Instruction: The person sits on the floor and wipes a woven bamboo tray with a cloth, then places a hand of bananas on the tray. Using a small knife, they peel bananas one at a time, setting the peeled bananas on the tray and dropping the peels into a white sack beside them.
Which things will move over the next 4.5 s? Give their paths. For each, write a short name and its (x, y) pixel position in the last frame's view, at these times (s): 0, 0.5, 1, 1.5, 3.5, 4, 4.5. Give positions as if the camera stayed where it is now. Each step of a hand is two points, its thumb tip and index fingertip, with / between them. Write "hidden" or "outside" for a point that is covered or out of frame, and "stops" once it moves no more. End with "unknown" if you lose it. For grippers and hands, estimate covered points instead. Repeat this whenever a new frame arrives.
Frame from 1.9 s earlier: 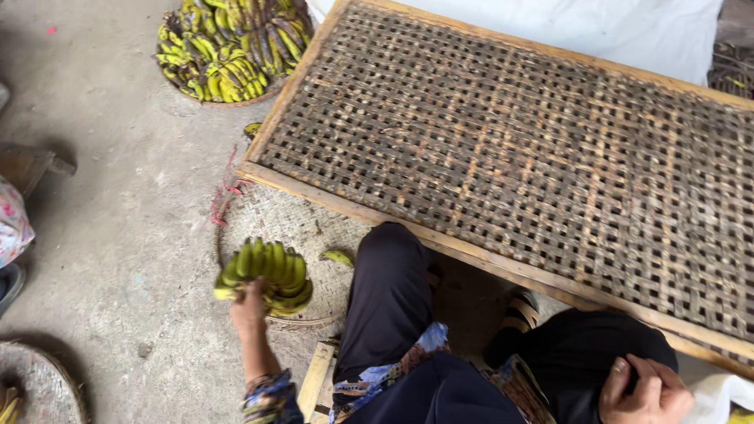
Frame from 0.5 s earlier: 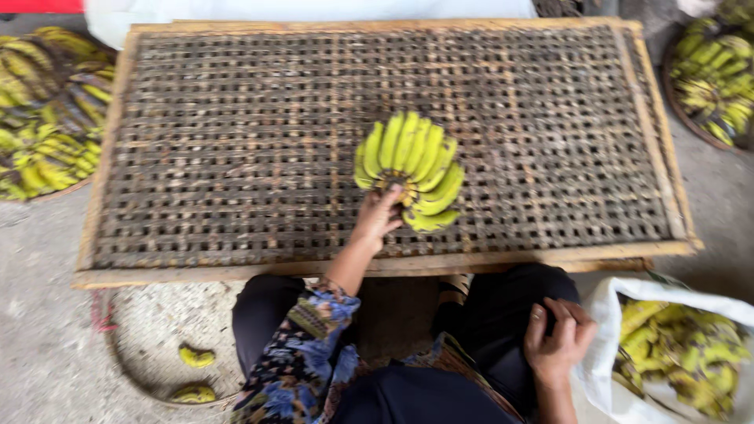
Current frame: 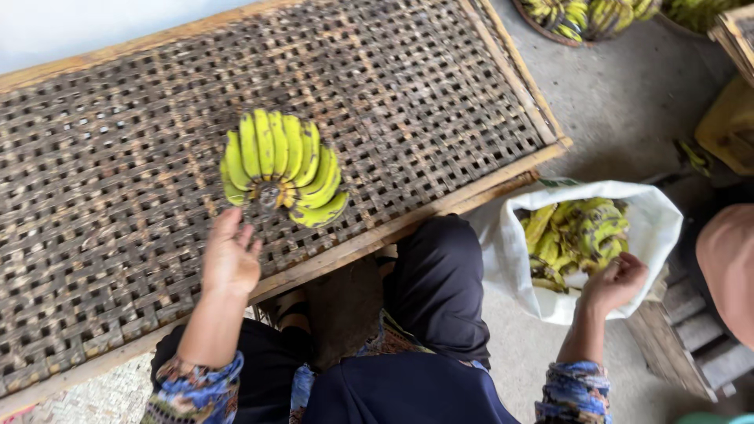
hand of green bananas: (284, 167) (284, 167) (284, 167) (284, 167) (264, 163) (31, 285) outside
olive-beige cloth: hidden hidden hidden hidden hidden (411, 134) (255, 205)
left hand: (232, 212)/(232, 209) (174, 204)/(180, 201) (169, 200)/(175, 193) (172, 203)/(179, 198) (252, 169)/(248, 172) outside outside
right hand: (622, 259)/(626, 253) (592, 195)/(607, 187) (524, 108)/(538, 104) (533, 100)/(541, 105) (662, 242)/(679, 241) (428, 120)/(434, 102) (272, 206)/(261, 217)

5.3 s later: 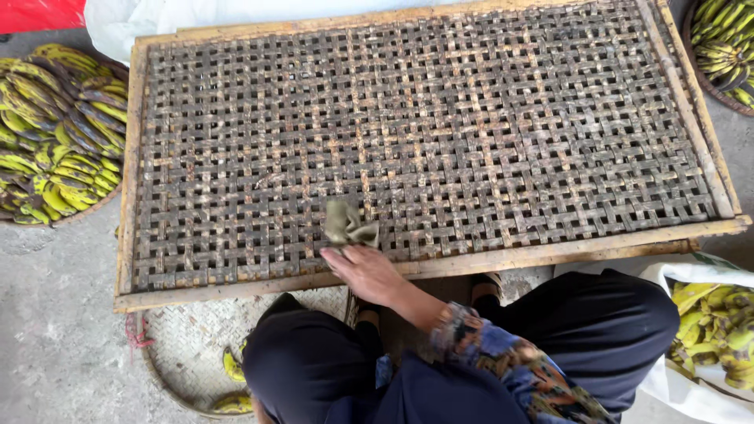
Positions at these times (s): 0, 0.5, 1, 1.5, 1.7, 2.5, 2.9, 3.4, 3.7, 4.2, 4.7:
hand of green bananas: (246, 349) (288, 314) (288, 314) (288, 314) (288, 314) (288, 314) (288, 314) (288, 314) (288, 314) (288, 314) hidden
olive-beige cloth: (348, 225) (571, 207) (528, 175) (236, 260) (374, 136) (143, 249) (346, 240) (609, 187) (301, 224) (598, 216) (549, 171)
left hand: (249, 385)/(258, 379) (122, 311)/(128, 303) (158, 291)/(175, 276) (174, 293)/(177, 284) (174, 294)/(187, 274) (167, 320)/(177, 281) (167, 326)/(191, 283) (162, 309)/(191, 284) (177, 273)/(202, 248) (177, 287)/(190, 280) (264, 224)/(245, 212)
right hand: (353, 256)/(346, 247) (533, 210)/(537, 209) (557, 200)/(565, 205) (279, 268)/(285, 276) (397, 153)/(392, 153) (130, 307)/(99, 308) (378, 279)/(347, 279) (592, 195)/(595, 178) (338, 271)/(322, 264) (621, 253)/(598, 248) (567, 188)/(555, 191)

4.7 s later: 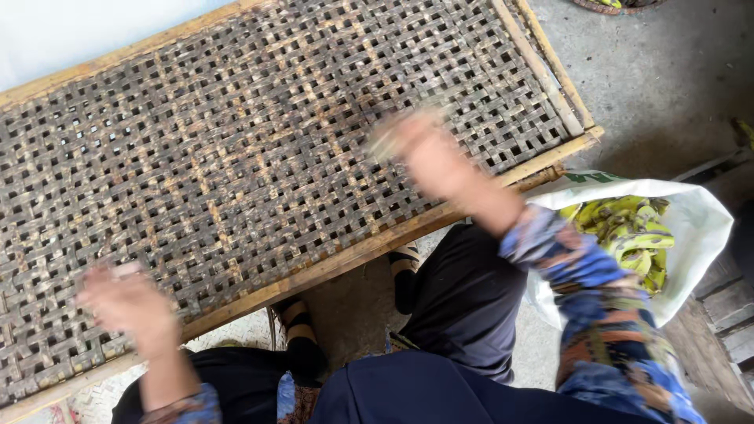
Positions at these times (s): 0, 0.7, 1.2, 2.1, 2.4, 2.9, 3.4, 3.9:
olive-beige cloth: (389, 139) (650, 128) (255, 160) outside (567, 25) outside (579, 111) (390, 4)
left hand: (125, 282)/(103, 275) (279, 245)/(242, 227) (270, 237)/(232, 219) (275, 257)/(236, 241) (274, 266)/(240, 252) (264, 278)/(231, 261) (272, 259)/(237, 242) (271, 242)/(234, 226)
right hand: (413, 151)/(400, 157) (623, 86)/(632, 70) (285, 160)/(275, 167) (296, 9)/(266, 3) outside outside (575, 140)/(579, 133) (396, 30)/(382, 21)

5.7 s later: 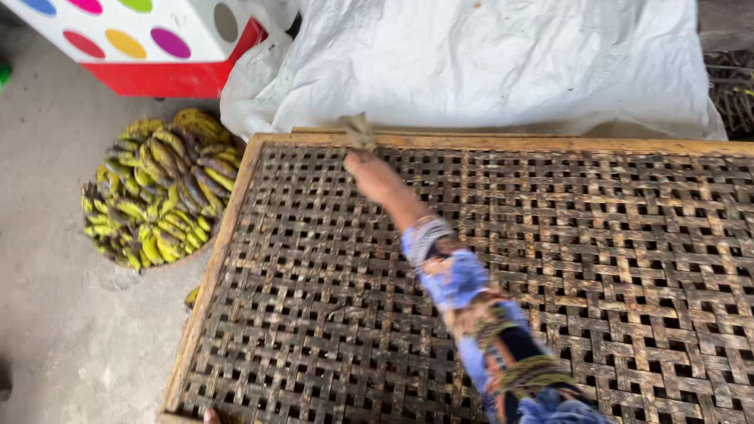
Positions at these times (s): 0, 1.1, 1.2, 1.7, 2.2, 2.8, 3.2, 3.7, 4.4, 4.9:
olive-beige cloth: (358, 133) (181, 313) (152, 387) (351, 135) (236, 282) (194, 365) outside (157, 358) (620, 344) (295, 328)
right hand: (365, 167)/(357, 161) (189, 353)/(197, 351) (180, 404)/(192, 396) (326, 167)/(325, 161) (261, 283)/(252, 283) (246, 405)/(225, 405) outside (168, 386)/(180, 373) (624, 349)/(634, 325) (346, 321)/(339, 322)

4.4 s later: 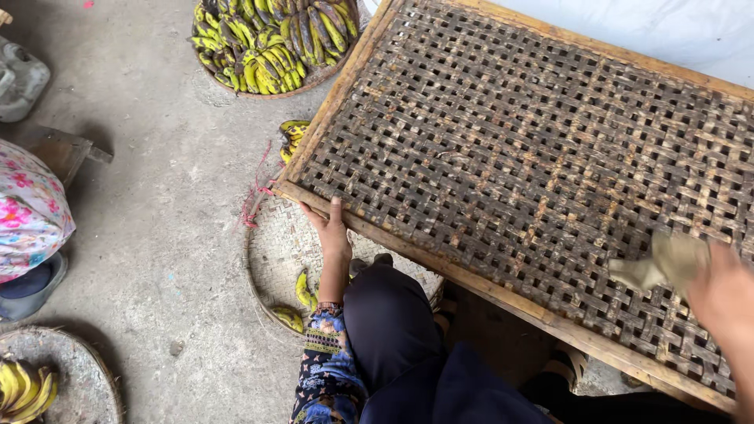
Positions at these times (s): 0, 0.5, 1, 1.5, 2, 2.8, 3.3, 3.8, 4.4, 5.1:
olive-beige cloth: (666, 261) (389, 169) (718, 169) (405, 78) (305, 199) (382, 239) outside (694, 330) (488, 201) (545, 92)
left hand: (332, 201)/(299, 199) (327, 201)/(291, 202) (326, 207)/(292, 207) (322, 226)/(291, 225) (318, 234)/(297, 231) (332, 204)/(308, 192) (391, 199)/(368, 170) (456, 201)/(450, 169) (490, 241)/(486, 188) (499, 261)/(485, 202)
right hand: (669, 264)/(686, 250) (435, 178)/(425, 179) (663, 151)/(666, 156) (438, 84)/(434, 88) (346, 205)/(343, 200) (429, 253)/(420, 238) outside (738, 399)/(750, 374) (527, 246)/(523, 227) (533, 148)/(524, 144)

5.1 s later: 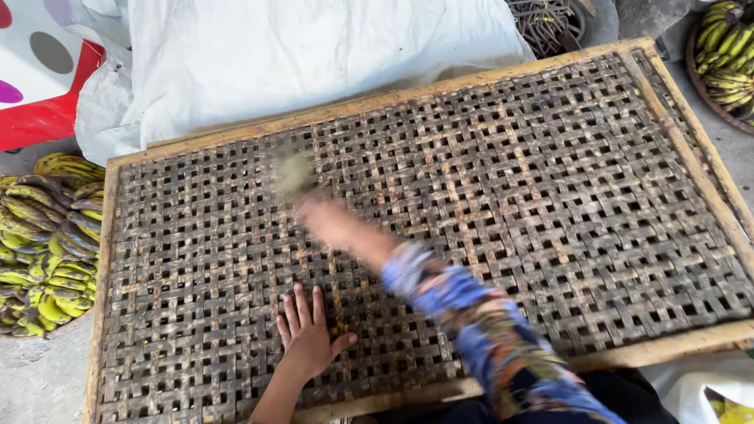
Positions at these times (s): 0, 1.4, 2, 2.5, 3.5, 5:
olive-beige cloth: (291, 173) (402, 102) (420, 136) (582, 77) (632, 192) (645, 275)
left hand: (356, 333)/(315, 287) (356, 347)/(316, 303) (340, 326)/(301, 284) (335, 335)/(298, 294) (334, 324)/(297, 286) (375, 333)/(350, 295)
right hand: (317, 220)/(311, 218) (450, 144)/(430, 129) (443, 215)/(424, 206) (582, 117)/(594, 109) (678, 251)/(649, 224) (647, 333)/(653, 302)

